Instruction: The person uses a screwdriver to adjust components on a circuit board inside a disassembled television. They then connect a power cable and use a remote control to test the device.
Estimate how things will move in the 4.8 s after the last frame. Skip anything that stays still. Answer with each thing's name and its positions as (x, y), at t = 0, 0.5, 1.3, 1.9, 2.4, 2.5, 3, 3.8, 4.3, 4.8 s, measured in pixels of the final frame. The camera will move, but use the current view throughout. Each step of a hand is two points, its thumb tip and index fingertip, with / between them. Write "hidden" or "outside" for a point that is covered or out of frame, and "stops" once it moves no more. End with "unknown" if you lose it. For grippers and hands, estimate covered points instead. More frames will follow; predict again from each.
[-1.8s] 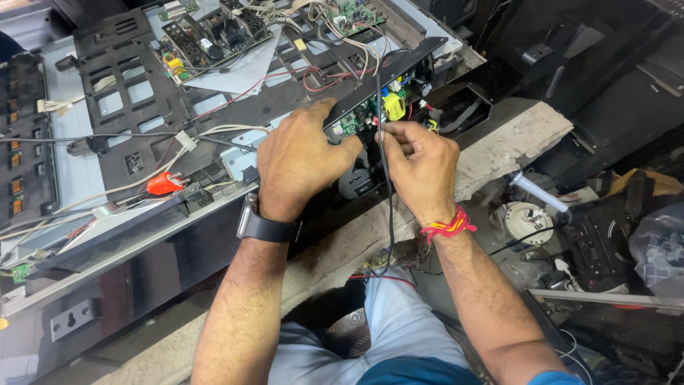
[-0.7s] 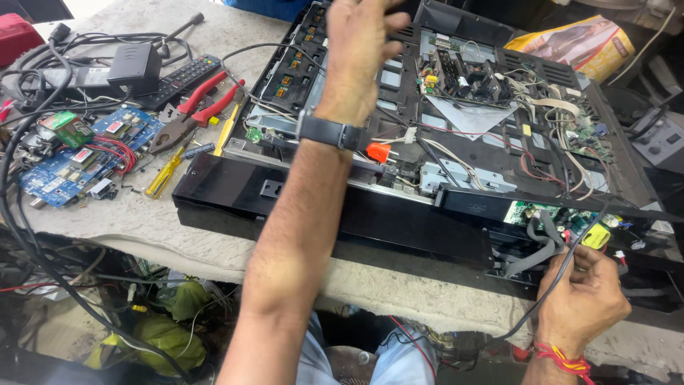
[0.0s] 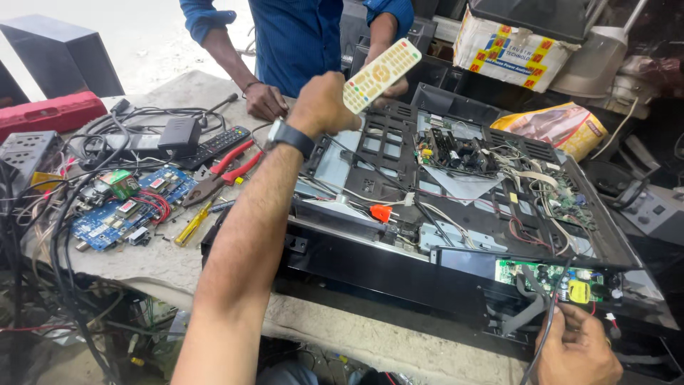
white remote control: (381, 75) (461, 171) (456, 183) (458, 188) stops
left hand: (369, 124)/(350, 92) (451, 252)/(415, 213) (452, 274)/(431, 228) (452, 268)/(432, 230) (452, 267)/(432, 229) (452, 268)/(432, 228) (451, 269)/(430, 233) stops

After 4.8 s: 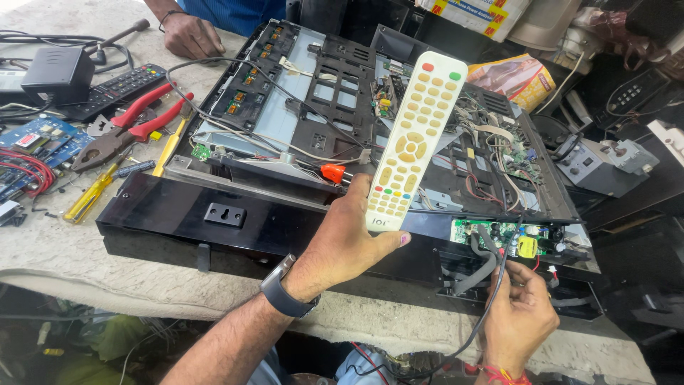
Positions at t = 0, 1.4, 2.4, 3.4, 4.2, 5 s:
left hand: (404, 238)/(382, 193) (410, 236)/(388, 188) (383, 242)/(392, 183) (381, 243)/(393, 187) (380, 245)/(391, 191) (377, 248)/(391, 193)

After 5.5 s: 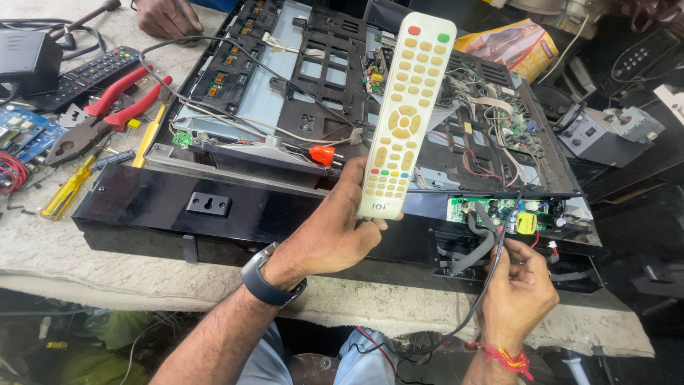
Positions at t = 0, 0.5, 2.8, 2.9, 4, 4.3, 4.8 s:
black cover panel with green circuit board: (486, 210) (486, 210) (486, 210) (486, 210) (510, 210) (512, 210) (501, 209)
foam-wrapped cable with red connector: (500, 237) (502, 235) (491, 244) (494, 245) (493, 254) (489, 243) (487, 238)
right hand: (497, 245)/(507, 240) (498, 244)/(508, 238) (499, 256)/(509, 249) (503, 256)/(512, 250) (507, 263)/(512, 256) (505, 253)/(502, 247) (499, 243)/(498, 244)

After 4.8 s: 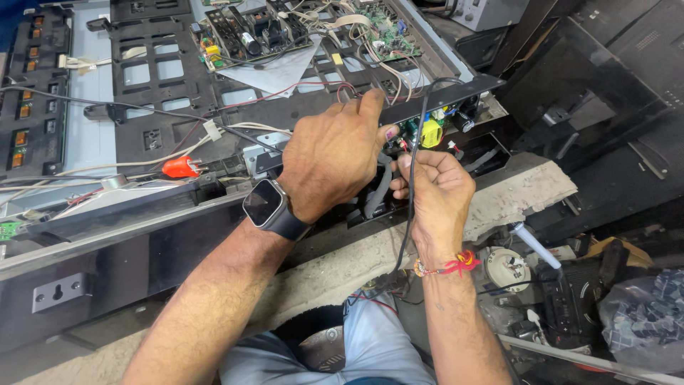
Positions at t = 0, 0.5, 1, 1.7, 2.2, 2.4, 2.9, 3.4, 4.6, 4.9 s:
black cover panel with green circuit board: (385, 124) (383, 125) (389, 128) (394, 141) (417, 135) (423, 134) (429, 134) (418, 127) (392, 132) (392, 133)
foam-wrapped cable with red connector: (405, 155) (405, 154) (398, 156) (372, 168) (397, 158) stops
foam-wrapped cable with white connector: (455, 151) (455, 151) (455, 151) (455, 151) (455, 151) (454, 153) (460, 144) (455, 132) (447, 135) (446, 136)
left hand: (392, 131)/(372, 105) (390, 133)/(373, 101) (388, 144)/(378, 101) (387, 165)/(357, 126) (420, 156)/(385, 123) (426, 152)/(389, 121) (438, 154)/(402, 124) (428, 150)/(401, 136) (400, 150)/(397, 140) (400, 150)/(397, 140)
right hand: (407, 156)/(408, 157) (403, 157)/(405, 156) (400, 157)/(404, 160) (400, 181)/(399, 164) (476, 170)/(483, 156) (467, 164)/(471, 150) (474, 149)/(479, 139) (462, 134)/(465, 127) (449, 129)/(444, 129) (446, 127)/(446, 131)

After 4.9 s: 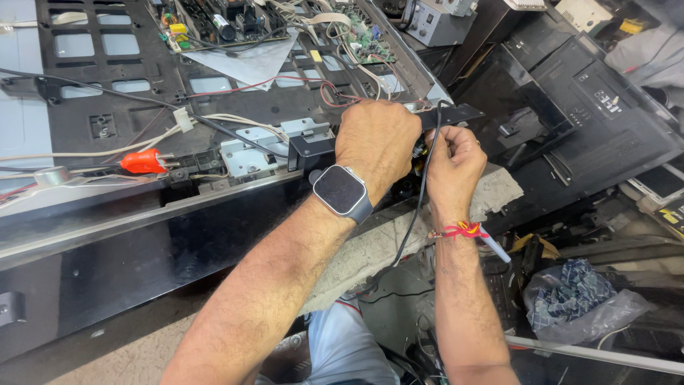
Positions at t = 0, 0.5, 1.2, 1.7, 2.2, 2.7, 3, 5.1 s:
left hand: (395, 149)/(392, 139) (395, 151)/(391, 141) (396, 148)/(388, 139) (413, 150)/(386, 126) (419, 152)/(391, 133) (418, 150)/(394, 133) (414, 148)/(393, 132) (157, 317)/(120, 320)
right hand: (433, 130)/(433, 134) (430, 134)/(432, 133) (428, 138)/(429, 134) (435, 163)/(491, 139) (418, 158)/(467, 114) (420, 149)/(447, 125) (420, 146)/(452, 124) unknown

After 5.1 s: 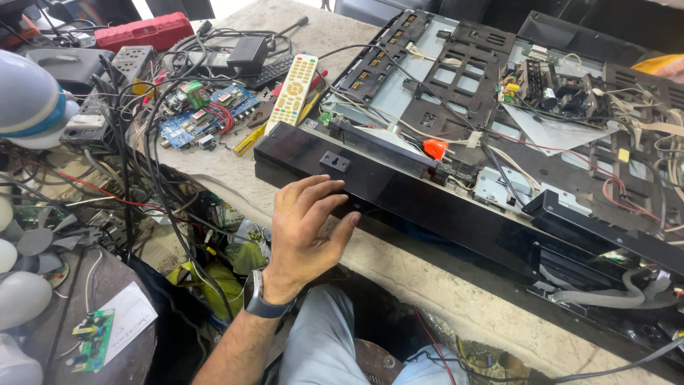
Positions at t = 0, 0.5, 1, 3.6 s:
left hand: (354, 217)/(344, 200) (331, 287)/(326, 289) (286, 366)/(266, 362) (242, 144)/(240, 134)

